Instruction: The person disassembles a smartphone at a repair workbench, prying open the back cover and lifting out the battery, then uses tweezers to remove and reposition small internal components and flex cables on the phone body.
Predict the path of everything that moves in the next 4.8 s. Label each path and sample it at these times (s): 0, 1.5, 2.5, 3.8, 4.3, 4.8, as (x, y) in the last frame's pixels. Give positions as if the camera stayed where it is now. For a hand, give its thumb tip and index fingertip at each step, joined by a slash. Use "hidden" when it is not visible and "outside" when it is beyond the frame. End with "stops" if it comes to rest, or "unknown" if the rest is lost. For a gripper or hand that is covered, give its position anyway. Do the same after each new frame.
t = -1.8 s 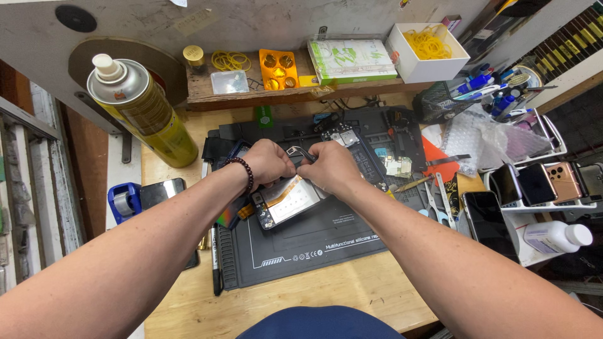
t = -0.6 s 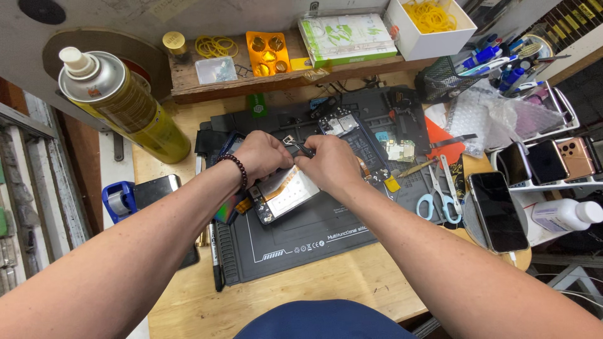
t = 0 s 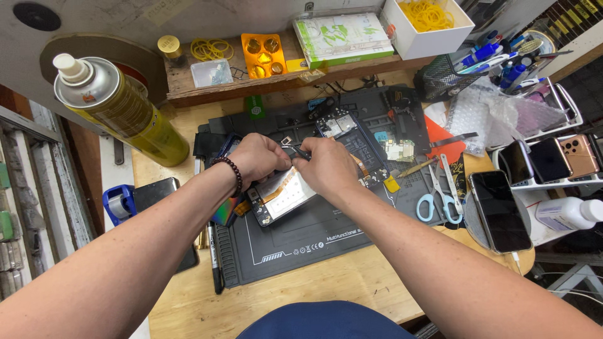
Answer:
right hand: (295, 163)/(302, 156) (310, 180)/(313, 167) (310, 182)/(310, 171) (319, 170)/(316, 162) stops

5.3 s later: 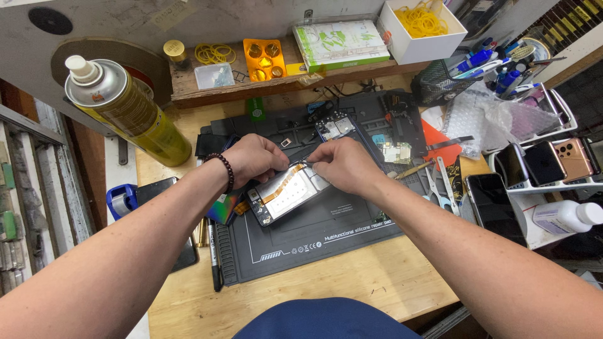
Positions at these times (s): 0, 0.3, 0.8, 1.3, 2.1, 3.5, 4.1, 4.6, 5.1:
thin antenna cable: (300, 162) (300, 162) (301, 162) (300, 162) (300, 161) (301, 160) (310, 153) (314, 148) (310, 155)
left hand: (286, 167)/(286, 166) (288, 166)/(287, 167) (288, 165)/(287, 167) (289, 165)/(287, 168) (289, 165)/(287, 168) (286, 171)/(287, 167) (288, 181)/(288, 167) (291, 182)/(294, 166) (290, 182)/(299, 165)
right hand: (316, 167)/(312, 161) (316, 168)/(313, 161) (318, 169)/(313, 163) (318, 169)/(312, 163) (317, 169)/(313, 162) (318, 167)/(314, 161) (333, 161)/(327, 156) (333, 157)/(327, 151) (327, 161)/(323, 157)

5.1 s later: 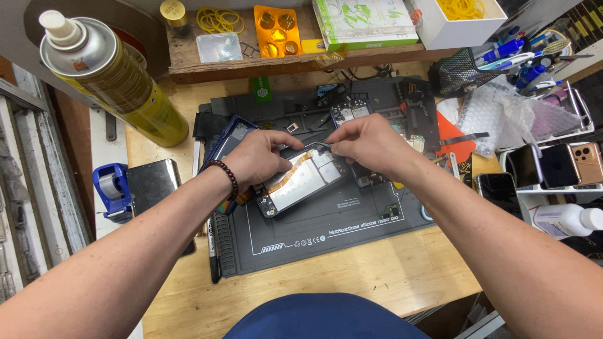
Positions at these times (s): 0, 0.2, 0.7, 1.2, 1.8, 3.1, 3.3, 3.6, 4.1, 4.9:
left hand: (292, 170)/(302, 152) (293, 171)/(303, 151) (293, 171)/(303, 150) (291, 171)/(301, 149) (291, 170)/(301, 150) (291, 170)/(297, 152) (291, 170)/(296, 153) (291, 169)/(296, 153) (293, 155)/(295, 156) (295, 154)/(293, 156)

